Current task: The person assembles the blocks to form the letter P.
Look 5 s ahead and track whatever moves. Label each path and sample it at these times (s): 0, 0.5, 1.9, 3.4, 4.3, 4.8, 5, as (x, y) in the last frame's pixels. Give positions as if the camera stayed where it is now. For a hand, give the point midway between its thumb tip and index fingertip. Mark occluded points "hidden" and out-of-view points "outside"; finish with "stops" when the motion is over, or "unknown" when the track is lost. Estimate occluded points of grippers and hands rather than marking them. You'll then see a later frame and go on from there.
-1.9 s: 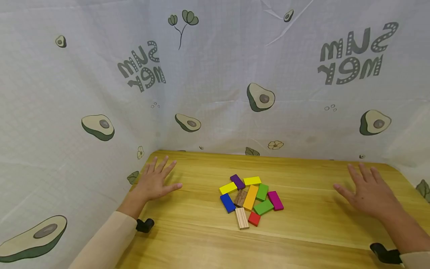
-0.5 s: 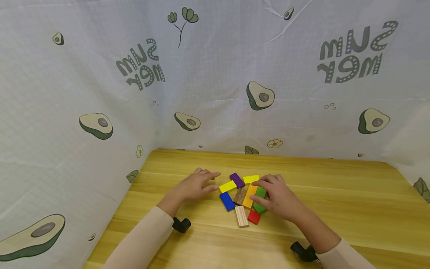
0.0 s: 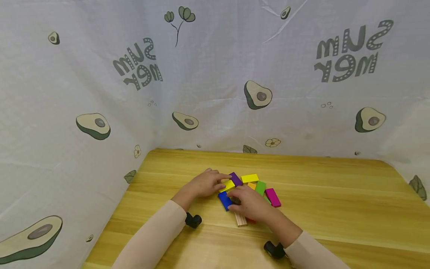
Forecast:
yellow block: (228, 185) (227, 188) (218, 180) stops
blue block: (225, 200) (223, 203) (224, 205) (221, 167) stops
left hand: (236, 183) (234, 187) (226, 180) (226, 178) stops
right hand: (236, 205) (231, 204) (232, 208) (229, 165) stops

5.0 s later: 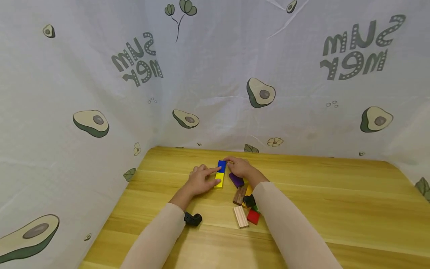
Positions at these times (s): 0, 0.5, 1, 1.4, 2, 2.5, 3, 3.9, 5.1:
yellow block: (220, 180) (219, 180) (219, 177) (219, 174) stops
purple block: (236, 180) (236, 180) (236, 180) (236, 179) (236, 178) (228, 181) (219, 186) stops
right hand: (233, 163) (236, 163) (243, 176) (246, 180) (244, 179) (237, 184) (228, 189) (226, 188) (258, 199)

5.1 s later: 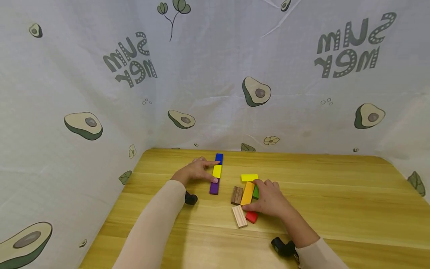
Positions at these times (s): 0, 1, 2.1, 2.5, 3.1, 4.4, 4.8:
long orange block: (247, 194) (239, 193) (210, 208) stops
right hand: (256, 198) (248, 197) (218, 211) (218, 211) (219, 211) (261, 179) (259, 183)

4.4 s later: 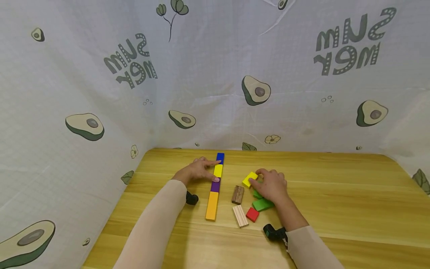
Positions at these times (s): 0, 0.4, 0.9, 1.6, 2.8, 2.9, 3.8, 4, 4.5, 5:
yellow block: (250, 179) (249, 179) (236, 182) (209, 217) (208, 231) stops
light striped wooden block: (240, 216) (240, 216) (240, 216) (240, 216) (240, 216) (240, 216) (240, 216) (240, 216) (239, 213) (239, 206)
right hand: (262, 178) (259, 182) (245, 187) (218, 222) (220, 226) (220, 225) (242, 196) (248, 204) (252, 221) (252, 211)

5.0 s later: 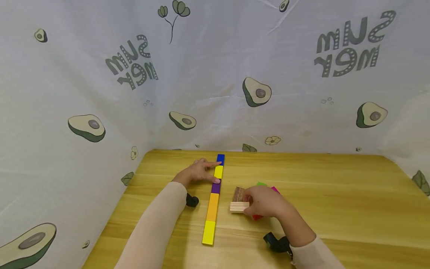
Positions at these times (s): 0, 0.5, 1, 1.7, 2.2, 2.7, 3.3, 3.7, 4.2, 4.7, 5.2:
light striped wooden block: (240, 207) (240, 167) (237, 158) (231, 154) stops
right hand: (253, 212) (253, 168) (249, 160) (246, 153) (245, 152) (246, 153) (246, 153) (245, 174) (247, 191) (247, 194) (249, 187)

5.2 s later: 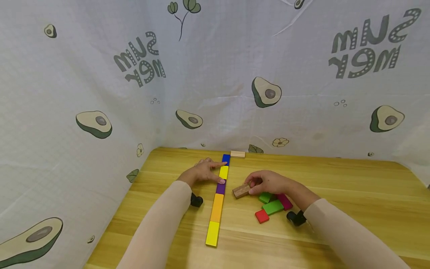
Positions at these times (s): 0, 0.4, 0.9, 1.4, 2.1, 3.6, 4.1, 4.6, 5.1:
dark brown wooden block: (242, 191) (254, 165) (258, 159) (254, 156) stops
right hand: (255, 189) (267, 165) (272, 157) (269, 157) (268, 155) (267, 155) (267, 155) (271, 158) (279, 176)

